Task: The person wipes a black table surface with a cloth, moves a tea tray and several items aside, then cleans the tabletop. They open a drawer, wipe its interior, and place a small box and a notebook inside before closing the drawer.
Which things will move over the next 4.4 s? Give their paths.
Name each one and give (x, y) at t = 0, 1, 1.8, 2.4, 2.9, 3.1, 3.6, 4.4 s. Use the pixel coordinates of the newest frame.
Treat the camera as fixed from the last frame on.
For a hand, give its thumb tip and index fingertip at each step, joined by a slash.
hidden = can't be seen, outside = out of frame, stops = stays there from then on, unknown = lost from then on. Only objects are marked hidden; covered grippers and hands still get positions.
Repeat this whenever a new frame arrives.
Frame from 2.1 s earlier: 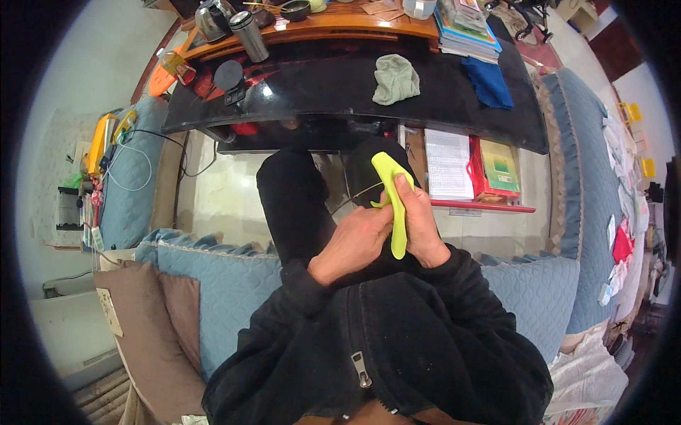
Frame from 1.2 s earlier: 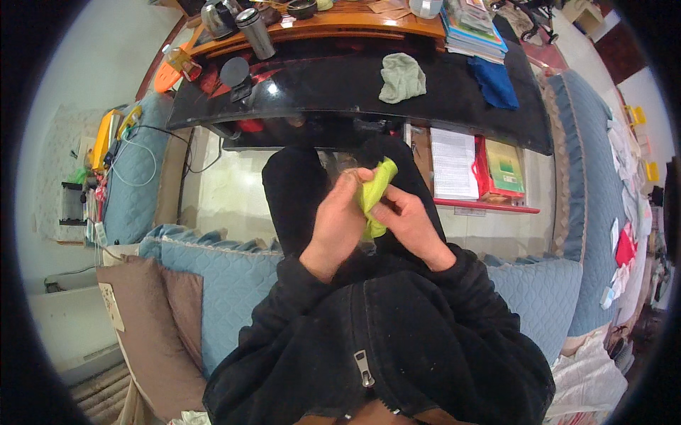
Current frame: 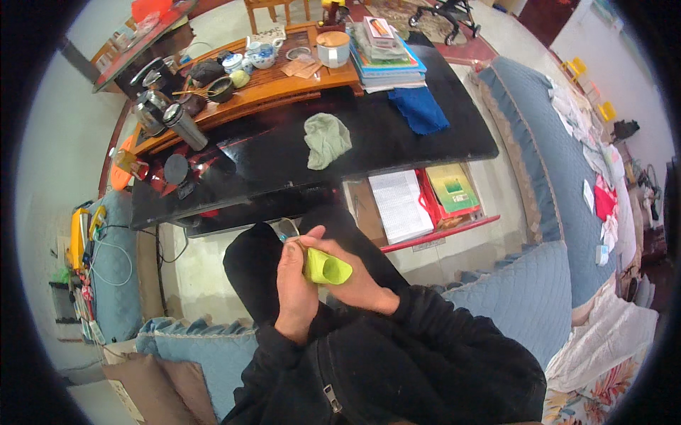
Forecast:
lime-yellow cloth: (327, 268) (360, 201) stops
thin-framed eyeglasses: (289, 231) (332, 219) (328, 205) (339, 241) (319, 221) (313, 167) (300, 74) (300, 70)
left hand: (289, 243)/(312, 239) (364, 253)/(350, 247) (289, 200)/(305, 205) (340, 276)/(338, 266) (315, 226)/(320, 219) (290, 167)/(307, 171) (267, 156)/(282, 157) (265, 160)/(267, 177)
right hand: (317, 274)/(313, 247) (355, 223)/(347, 211) (368, 218)/(369, 217) (353, 249)/(348, 234) (347, 224)/(341, 213) (343, 171)/(338, 162) (320, 75)/(321, 73) (410, 179)/(408, 175)

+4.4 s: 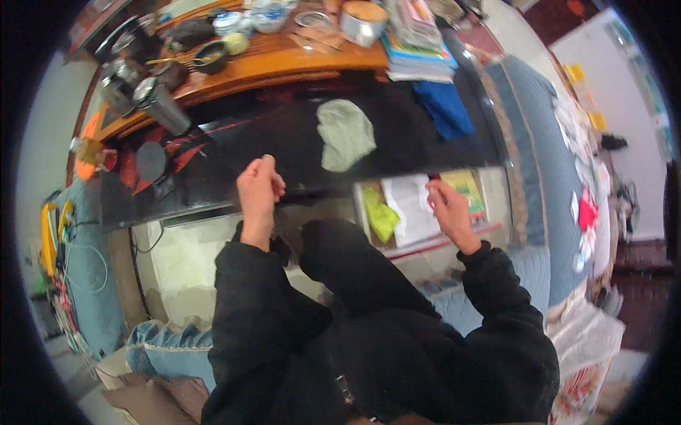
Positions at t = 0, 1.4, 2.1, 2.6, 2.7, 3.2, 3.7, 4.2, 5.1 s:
pale green towel: (345, 134) (345, 134) (326, 118) (271, 183) (289, 195) (342, 171) (333, 168) (325, 175) (424, 219)
red-fronted drawer: (442, 242) (424, 196) (425, 196) (422, 193) (423, 194) (430, 233) (433, 254) (428, 238) (428, 238)
stack of white printed papers: (411, 208) (411, 208) (411, 208) (411, 208) (411, 208) (411, 208) (411, 208) (414, 194) (414, 234)
left hand: (269, 155)/(271, 177) (347, 156)/(339, 150) (349, 130)/(332, 104) (276, 195)/(265, 174) (282, 189)/(280, 175) (309, 150)/(348, 145) (320, 154)/(330, 146) (311, 162)/(321, 153) (410, 224)/(417, 190)
right hand: (430, 188)/(428, 182) (414, 203)/(423, 200) (414, 210)/(423, 207) (421, 203)/(415, 183) (416, 203)/(413, 184) (414, 239)/(414, 232) (418, 252)/(419, 247) (417, 224)/(421, 199) (441, 242)/(439, 214)

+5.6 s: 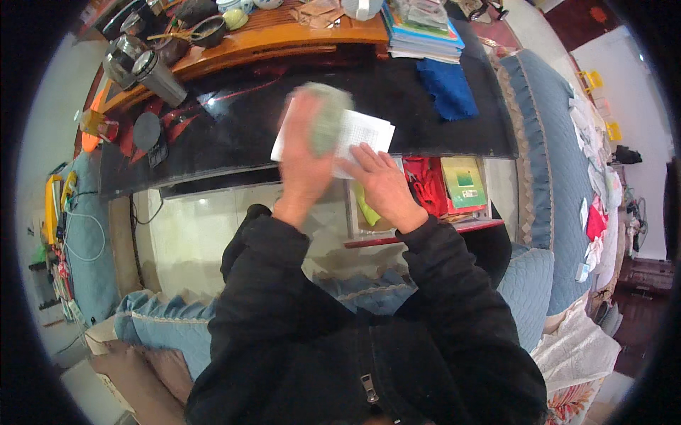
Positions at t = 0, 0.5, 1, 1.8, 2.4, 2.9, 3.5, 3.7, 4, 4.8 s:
pale green towel: (323, 117) (245, 125) (210, 161) (190, 192) (177, 214) (205, 177) (260, 132) (268, 131) (275, 127) (260, 132)
stack of white printed papers: (338, 139) (355, 112) stops
left hand: (329, 140)/(316, 103) (243, 124)/(227, 104) (193, 153)/(176, 137) (160, 195)/(161, 186) (156, 208)/(157, 204) (182, 174)/(181, 164) (251, 123)/(242, 111) (258, 119)/(249, 108) (265, 116)/(257, 107) (249, 121)/(242, 113)
right hand: (365, 178)/(346, 163) (384, 158)/(375, 125) (305, 244)/(305, 239) (314, 251)/(314, 240) (305, 236)/(306, 233) (312, 261)/(312, 257) (411, 231)/(413, 225) (403, 215)/(406, 212) (372, 194)/(372, 191) (456, 209)/(465, 203)

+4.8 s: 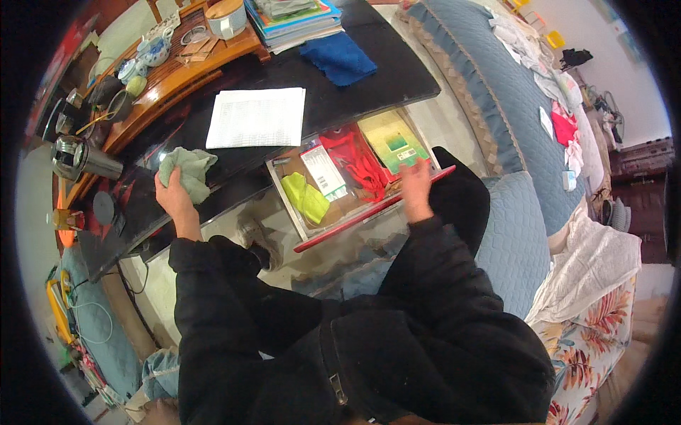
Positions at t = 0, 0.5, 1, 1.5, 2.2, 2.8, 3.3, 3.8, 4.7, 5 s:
pale green towel: (188, 171) (193, 168) (198, 166) (202, 164) (180, 153) (240, 132) (174, 149) (283, 133) (188, 151) (190, 148)
yellow and green notebook: (393, 140) (393, 140) (393, 140) (381, 133) (434, 104) (214, 140) (236, 84) (231, 140) (240, 137) (269, 117)
left hand: (176, 166)/(169, 162) (181, 163)/(175, 157) (185, 160)/(181, 155) (188, 158)/(184, 152) (154, 164)/(166, 146) (249, 145)/(233, 122) (173, 152)/(163, 148) (281, 155)/(270, 128) (194, 169)/(179, 155) (189, 159)/(177, 149)
right hand: (396, 166)/(403, 157) (413, 161)/(414, 142) (403, 148)/(413, 151) (390, 146)/(412, 142) (474, 133)/(462, 123) (260, 147)/(253, 140) (296, 101)/(291, 88) (291, 175)/(279, 165) (274, 164)/(262, 151) (330, 143)/(323, 133)

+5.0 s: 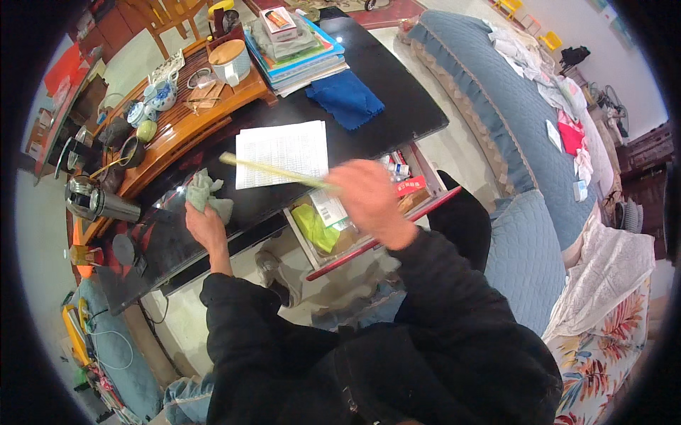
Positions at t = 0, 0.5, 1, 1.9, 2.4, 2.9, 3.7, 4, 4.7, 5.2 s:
pale green towel: (206, 193) (220, 187) (220, 188) (215, 217) (213, 221) (330, 232) (427, 212) (408, 229) (340, 270) (334, 210)
red-fronted drawer: (385, 236) (385, 236) (385, 236) (386, 233) (397, 255) (397, 259) (386, 257) stops
yellow and green notebook: (282, 173) (415, 187) (392, 170) (400, 175) stops
left hand: (206, 204)/(193, 194) (212, 188)/(207, 181) (213, 188)/(209, 183) (196, 211)/(195, 205) (198, 215)/(196, 208) (330, 239)/(320, 214) (415, 214)/(422, 197) (392, 236)/(404, 228) (340, 270)/(337, 259) (332, 218)/(331, 205)
right hand: (344, 192)/(336, 184) (451, 195)/(445, 194) (410, 170)/(419, 166) (384, 233)/(382, 235) (391, 252)/(384, 253) (385, 257)/(380, 258) (344, 277)/(361, 261) (361, 269)/(363, 267) (379, 255)/(382, 255) (377, 254)/(385, 257)

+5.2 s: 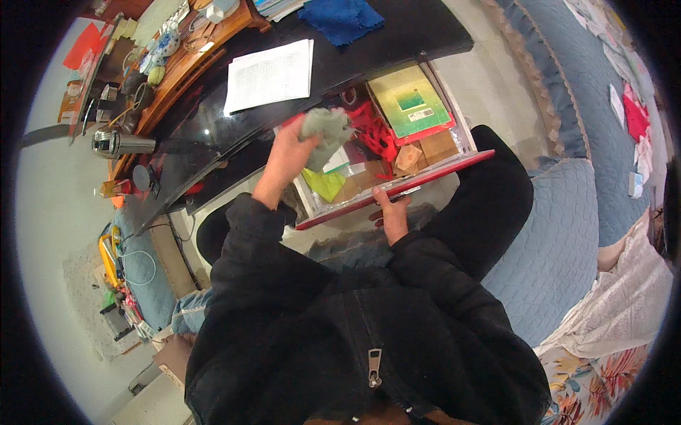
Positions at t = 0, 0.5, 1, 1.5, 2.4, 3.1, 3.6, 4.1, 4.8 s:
pale green towel: (327, 133) (312, 195) (250, 191) (252, 194) (269, 190) (308, 165) (351, 131) (345, 151) (357, 187)
red-fronted drawer: (396, 190) (399, 186) (392, 171) (363, 105) (368, 109) (368, 109) hidden hidden hidden
small white box with barcode: (336, 159) (322, 129) (319, 122) hidden hidden hidden hidden hidden hidden
red-fronted drawer: hidden hidden hidden hidden hidden (372, 126) (373, 124) (382, 143) (389, 167)
left hand: (321, 141)/(325, 127) (315, 178)/(322, 167) (229, 195)/(224, 180) (235, 197)/(232, 186) (254, 195)/(255, 184) (297, 168)/(304, 162) (339, 132)/(337, 121) (323, 146)/(330, 140) (350, 183)/(348, 178)
right hand: (378, 187)/(392, 192) (378, 185)/(390, 186) (383, 177)/(375, 176) (358, 99)/(357, 99) (366, 116)/(364, 115) (359, 128)/(358, 125) (357, 133)/(355, 127) (369, 147)/(371, 144) (391, 166)/(388, 166)

